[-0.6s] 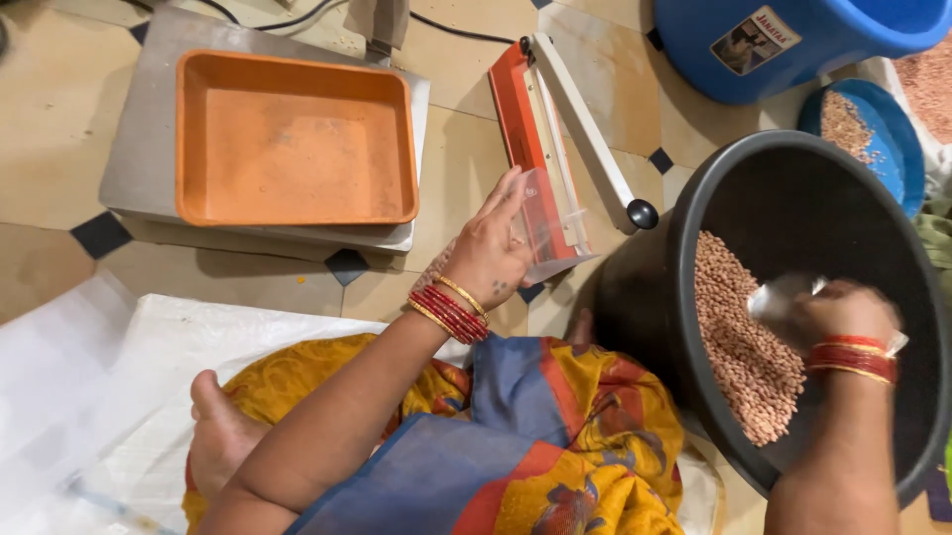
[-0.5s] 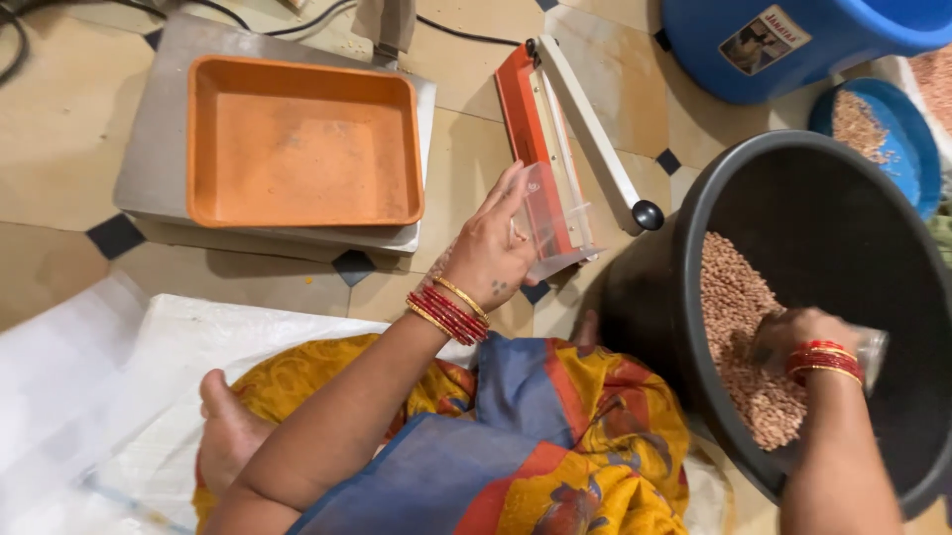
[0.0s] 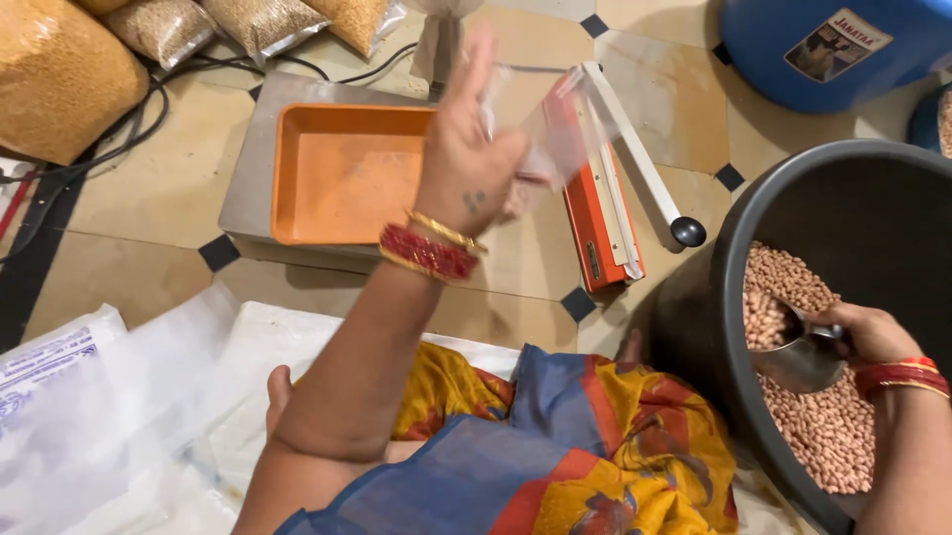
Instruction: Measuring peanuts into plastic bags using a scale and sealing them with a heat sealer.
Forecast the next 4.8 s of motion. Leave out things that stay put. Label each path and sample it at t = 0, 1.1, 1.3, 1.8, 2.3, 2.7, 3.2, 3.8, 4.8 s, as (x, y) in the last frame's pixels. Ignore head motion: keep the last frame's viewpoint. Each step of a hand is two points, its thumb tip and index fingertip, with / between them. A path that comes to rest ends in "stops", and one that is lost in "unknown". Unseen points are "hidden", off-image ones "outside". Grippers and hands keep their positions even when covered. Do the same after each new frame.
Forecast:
steel mug: (788, 349) (783, 225) (528, 176) (603, 159) (800, 359) (798, 336) (907, 243) (518, 101) (824, 346)
clear plastic bag for peanuts: (538, 131) (421, 185) (409, 181) (403, 179) (428, 156) (430, 156) (427, 159) (415, 170) (411, 160)
left hand: (509, 139)/(484, 29) (455, 215)/(419, 142) (457, 214)/(418, 137) (463, 193)/(430, 135) (427, 175)/(412, 136) (479, 201)/(473, 169) (471, 205)/(472, 202) (471, 209)/(468, 206) (484, 221)/(499, 193)
right hand: (818, 313)/(816, 325) (883, 224)/(873, 209) (535, 172)/(554, 156) (627, 161)/(652, 154) (811, 340)/(823, 341) (839, 302)/(827, 305) outside (468, 175)/(479, 172) (730, 333)/(719, 334)

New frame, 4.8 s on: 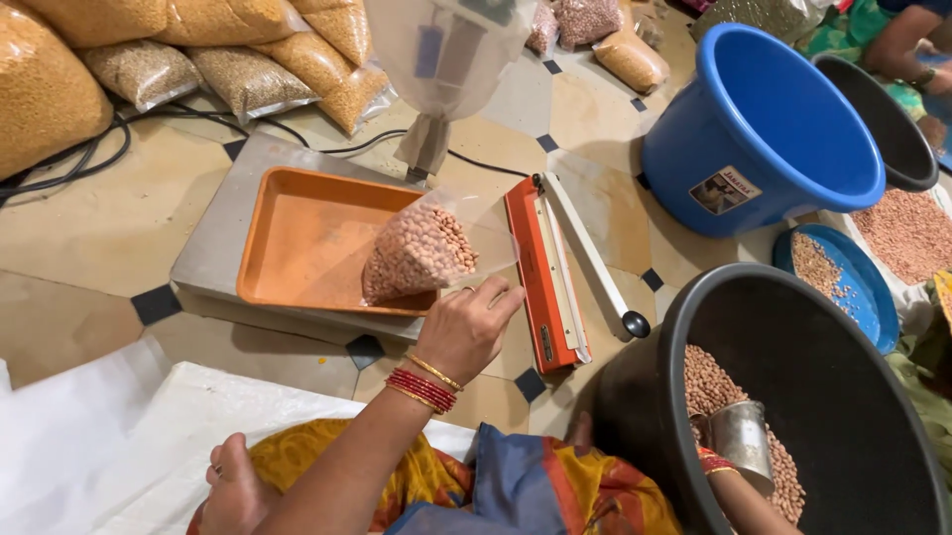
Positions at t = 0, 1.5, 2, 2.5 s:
left hand: (499, 314)/(518, 291) (496, 328)/(504, 322) stops
right hand: (665, 427)/(655, 428) (662, 253)/(654, 275) (687, 437)/(680, 448) (729, 407)/(726, 413)

